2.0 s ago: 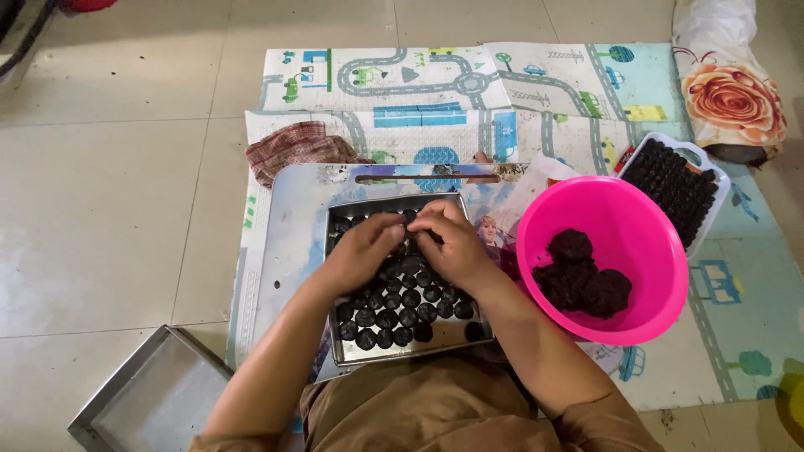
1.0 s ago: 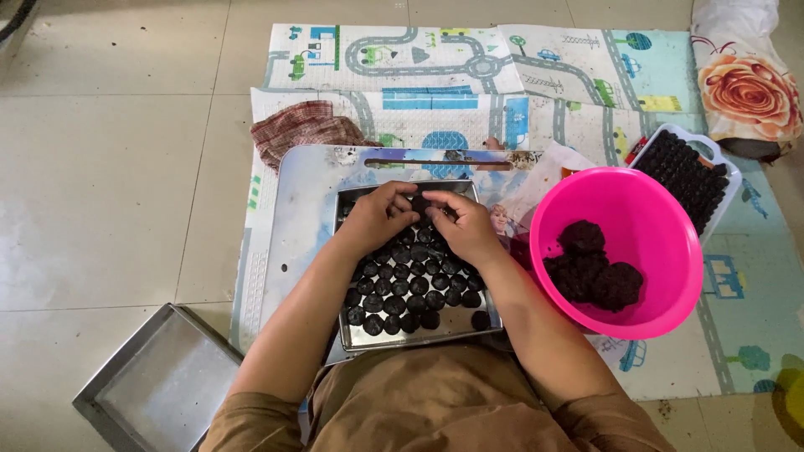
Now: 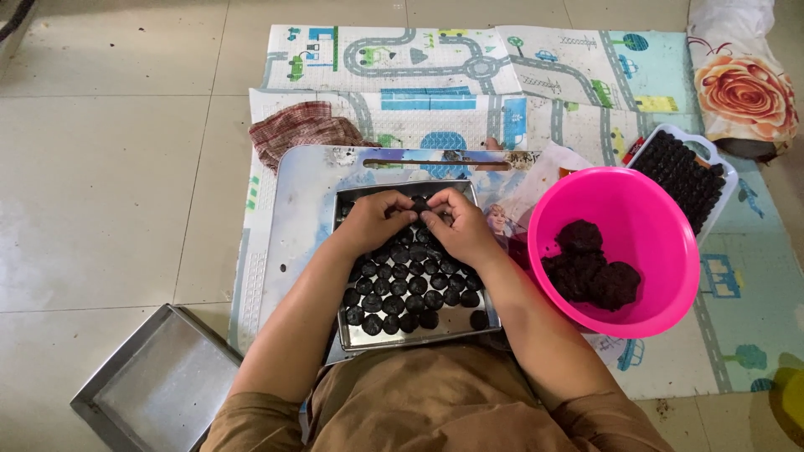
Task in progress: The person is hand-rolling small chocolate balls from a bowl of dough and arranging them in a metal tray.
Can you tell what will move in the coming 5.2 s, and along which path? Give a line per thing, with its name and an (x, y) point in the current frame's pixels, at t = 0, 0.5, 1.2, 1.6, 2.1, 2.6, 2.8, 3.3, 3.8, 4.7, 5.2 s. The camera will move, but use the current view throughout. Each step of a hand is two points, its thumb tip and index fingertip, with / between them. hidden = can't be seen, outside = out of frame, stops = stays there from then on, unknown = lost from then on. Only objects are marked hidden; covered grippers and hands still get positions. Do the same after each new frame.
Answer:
small chocolate dough ball: (420, 205) (418, 208) (420, 204) (421, 206) (419, 208) (417, 205) (418, 206) (423, 236) (431, 264) (445, 315) (445, 315)
right hand: (426, 217)/(430, 206) (426, 220)/(425, 208) (425, 214)/(425, 201) (428, 214)/(429, 204) (428, 216)/(426, 210) (427, 216)/(424, 206) (426, 216)/(420, 203) (432, 242)/(429, 226) (445, 326)/(442, 319) (590, 269)/(576, 254) (566, 235)/(555, 227)

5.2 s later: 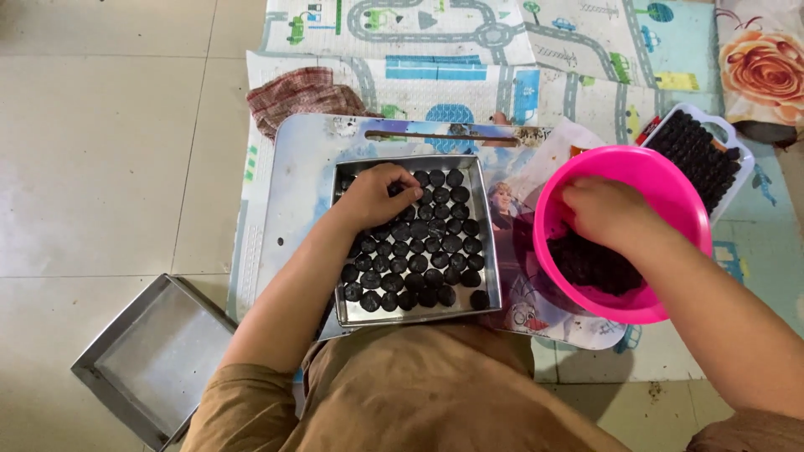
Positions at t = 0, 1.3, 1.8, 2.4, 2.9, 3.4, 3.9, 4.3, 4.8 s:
pinch of chocolate dough: hidden hidden hidden hidden hidden (603, 216) (680, 237) (639, 252) (526, 217)
left hand: (415, 194)/(413, 189) (420, 190)/(418, 186) (419, 189)/(418, 185) (420, 188)/(419, 185) (420, 188)/(419, 186) (422, 187)/(420, 184) (419, 181)/(413, 181) (422, 176)/(411, 185) (417, 172)/(414, 186)
right hand: (577, 218)/(566, 209) (554, 252)/(554, 245) (546, 241)/(552, 251) (542, 238)/(556, 239) (572, 245)/(579, 244) (608, 200)/(592, 184) (683, 227)/(692, 218) (642, 231)/(624, 244) (458, 185)/(439, 175)

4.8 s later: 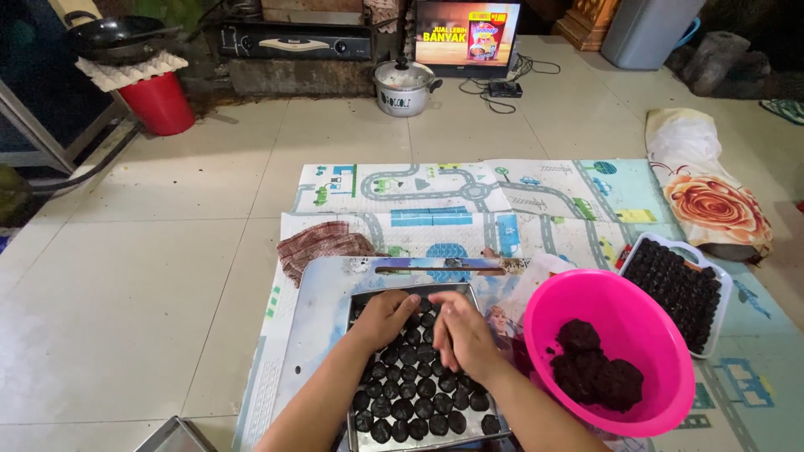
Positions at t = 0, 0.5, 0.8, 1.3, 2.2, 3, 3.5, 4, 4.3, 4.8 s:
pinch of chocolate dough: (511, 335) (439, 316) (431, 312) (418, 305) (418, 308) (428, 313) (425, 321) stops
left hand: (413, 301)/(412, 312) (409, 303)/(413, 304) (406, 307)/(408, 305) (406, 307)/(406, 303) (409, 304)/(410, 303) (420, 310)/(424, 308) (420, 314)/(417, 328) (418, 312)/(418, 321) (426, 319)/(423, 319) (422, 310)/(423, 322)
right hand: (447, 310)/(431, 302) (439, 301)/(429, 301) (448, 306)/(445, 318) (429, 312)/(415, 296) (424, 312)/(417, 303) (422, 319)/(418, 304) (419, 323)/(417, 304) (419, 320)/(416, 300) (416, 325)/(413, 297) (420, 324)/(418, 303)

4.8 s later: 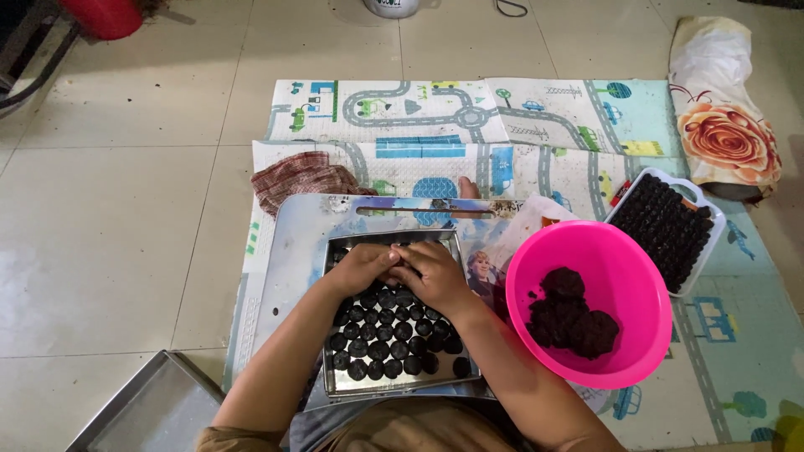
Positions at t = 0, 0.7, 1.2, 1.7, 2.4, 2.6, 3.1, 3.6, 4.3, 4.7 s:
left hand: (397, 255)/(399, 266) (397, 256)/(392, 274) (397, 264)/(399, 271) (395, 261)/(394, 273) (397, 265)/(388, 279) (395, 265)/(391, 275) (397, 261)/(389, 277) (397, 270)/(385, 281) (397, 261)/(389, 274) (394, 259)/(393, 259)

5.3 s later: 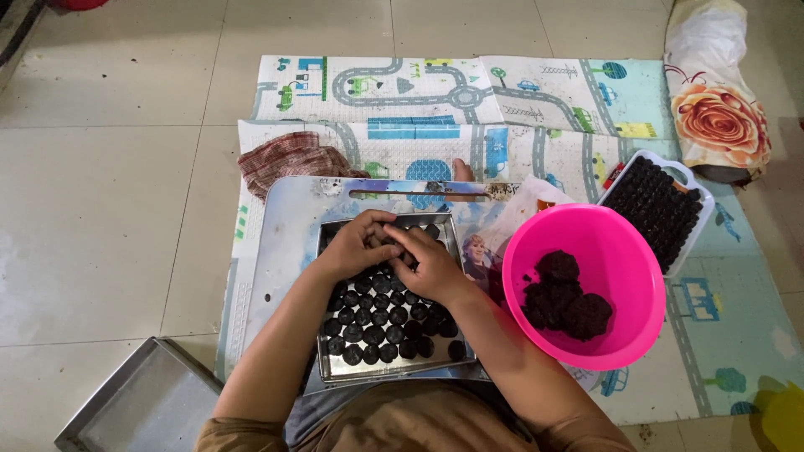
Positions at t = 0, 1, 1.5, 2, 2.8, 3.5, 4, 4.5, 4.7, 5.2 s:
pinch of chocolate dough: (404, 255) (403, 259) (403, 255) (407, 258) (402, 261) (413, 309) (427, 373) hidden hidden hidden
left hand: (395, 251)/(393, 220) (394, 253)/(399, 253) (394, 244)/(397, 252) (393, 250)/(398, 251) (394, 253)/(395, 257) (367, 275)/(437, 260) (355, 309)/(460, 293) (367, 410)/(369, 322) (359, 383)/(376, 300) (354, 403)/(362, 308)
right hand: (392, 261)/(386, 231) (390, 256)/(388, 241) (392, 254)/(391, 235) (389, 260)/(388, 239) (388, 259)/(390, 247) (378, 416)/(379, 312) outside/(445, 379) outside/(363, 336) (367, 445)/(357, 314) (357, 421)/(354, 309)

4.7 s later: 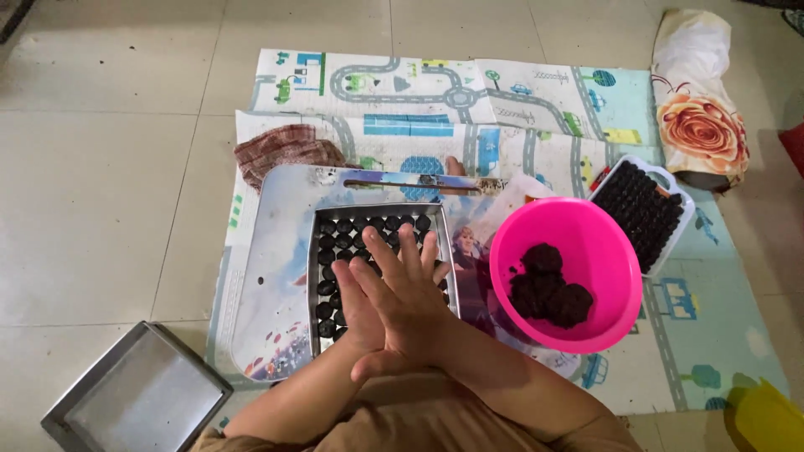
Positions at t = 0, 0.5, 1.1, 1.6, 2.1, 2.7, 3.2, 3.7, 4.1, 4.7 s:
left hand: (345, 337)/(364, 258) (339, 353)/(350, 264) (380, 260)/(430, 239) (364, 260)/(421, 233) (380, 261)/(441, 245) (383, 255)/(440, 244) (366, 252)/(413, 222) (362, 246)/(406, 226) (297, 268)/(359, 215) (288, 242)/(374, 203)
right hand: (349, 390)/(345, 268) (341, 370)/(343, 266) (332, 364)/(323, 282) (321, 381)/(305, 305) (320, 386)/(302, 304) (323, 369)/(306, 285) (340, 381)/(315, 288) (320, 390)/(286, 298) (328, 361)/(307, 272) (327, 358)/(315, 274)

